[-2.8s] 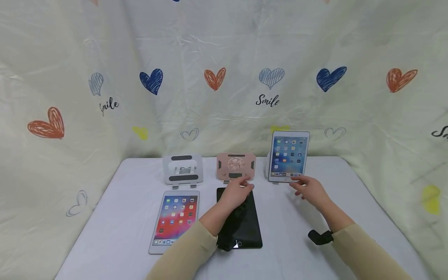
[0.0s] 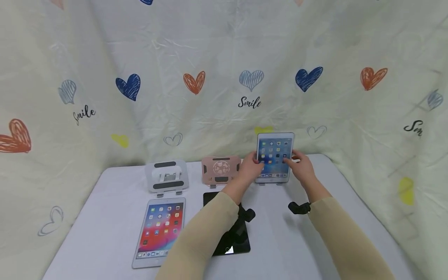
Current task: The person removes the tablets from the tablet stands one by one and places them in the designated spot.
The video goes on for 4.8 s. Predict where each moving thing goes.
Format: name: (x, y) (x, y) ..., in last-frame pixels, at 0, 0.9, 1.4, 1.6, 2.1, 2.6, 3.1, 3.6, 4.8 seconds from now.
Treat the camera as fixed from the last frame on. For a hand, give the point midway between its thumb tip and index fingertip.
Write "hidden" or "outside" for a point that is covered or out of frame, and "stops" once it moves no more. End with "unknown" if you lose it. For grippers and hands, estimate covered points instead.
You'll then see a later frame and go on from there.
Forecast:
white tablet with blue screen: (274, 158) (276, 159) (275, 159) (276, 158) (274, 158) (274, 163) (276, 166) (276, 174) (275, 193)
left hand: (266, 157) (264, 155) (264, 153) (264, 154) (263, 154) (263, 158) (264, 161) (263, 167) (261, 186)
right hand: (294, 154) (302, 153) (302, 151) (301, 150) (300, 150) (301, 154) (303, 156) (302, 161) (298, 178)

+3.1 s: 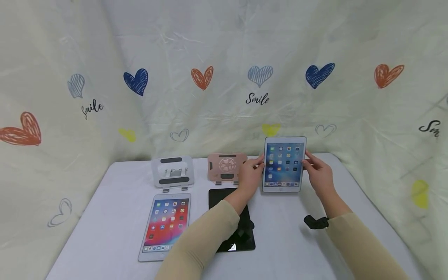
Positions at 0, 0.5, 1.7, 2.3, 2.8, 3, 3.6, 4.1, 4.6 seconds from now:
white tablet with blue screen: (283, 164) (283, 172) (282, 192) (286, 201) (289, 208) (289, 209) stops
left hand: (271, 159) (269, 165) (267, 185) (270, 194) (273, 205) (274, 208) (275, 213) stops
right hand: (312, 155) (310, 160) (305, 177) (309, 188) (309, 195) (310, 196) (310, 200) stops

